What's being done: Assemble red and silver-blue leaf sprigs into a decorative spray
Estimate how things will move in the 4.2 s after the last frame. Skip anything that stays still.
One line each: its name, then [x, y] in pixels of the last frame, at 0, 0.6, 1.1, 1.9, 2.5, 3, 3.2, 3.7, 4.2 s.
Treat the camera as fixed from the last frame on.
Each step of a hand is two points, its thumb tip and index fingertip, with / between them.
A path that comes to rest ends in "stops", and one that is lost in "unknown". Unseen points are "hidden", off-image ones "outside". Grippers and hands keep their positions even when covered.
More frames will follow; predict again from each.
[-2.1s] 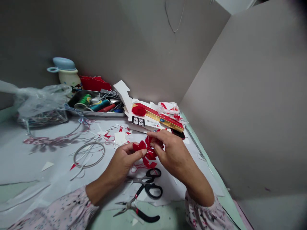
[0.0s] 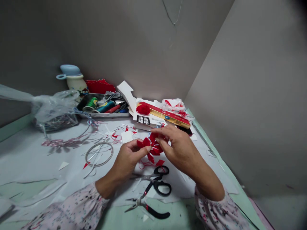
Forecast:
red and silver-blue leaf spray: [151, 146] [151, 146] [151, 145] [149, 137] [143, 135] [146, 139] [146, 141] [146, 140] [142, 137]
left hand: [152, 147]/[151, 148] [152, 146]/[151, 147] [152, 146]/[150, 147] [147, 141]/[147, 142] [140, 140]/[139, 139] [143, 151]/[143, 149] [142, 151]/[141, 149] [142, 150]/[142, 148] [141, 147]/[140, 144]
right hand: [161, 139]/[150, 132] [161, 139]/[151, 131] [161, 138]/[152, 131] [165, 132]/[159, 128] [162, 132]/[150, 136] [148, 146]/[147, 144] [152, 146]/[147, 143] [144, 150]/[143, 149] [141, 152]/[139, 147]

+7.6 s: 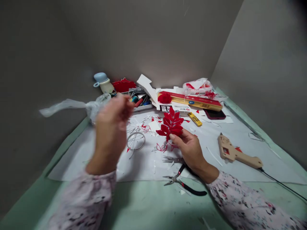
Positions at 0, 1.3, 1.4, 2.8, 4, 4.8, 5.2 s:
right hand: [171, 135]/[169, 133] [171, 134]/[169, 132] [171, 134]/[170, 132] [173, 132]/[170, 132] [167, 140]/[163, 138] stops

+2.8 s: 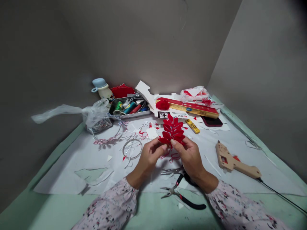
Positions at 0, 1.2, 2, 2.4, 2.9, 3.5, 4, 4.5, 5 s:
red and silver-blue leaf spray: [172, 130] [166, 136] stops
left hand: [169, 147]/[171, 145] [160, 134]/[158, 140] stops
right hand: [172, 141]/[169, 141] [165, 149]/[161, 146] stops

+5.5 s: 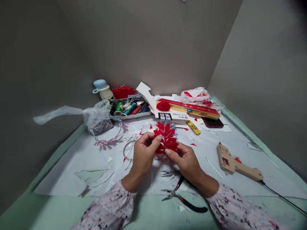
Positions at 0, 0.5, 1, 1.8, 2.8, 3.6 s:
red and silver-blue leaf spray: [166, 137] [166, 137] [166, 137] [172, 130] [137, 114] [160, 128]
thin red thread: [163, 160] [163, 160] [163, 160] [163, 160] [171, 150] [166, 157]
left hand: [162, 136]/[158, 142] [159, 136]/[158, 143] [161, 136]/[159, 143] [172, 147]/[171, 146] [146, 127]/[145, 126] [163, 145]/[165, 147]
right hand: [166, 151]/[162, 148] [165, 151]/[162, 148] [166, 151]/[162, 148] [174, 139]/[169, 137] [175, 138]/[175, 141] [165, 103]/[161, 105]

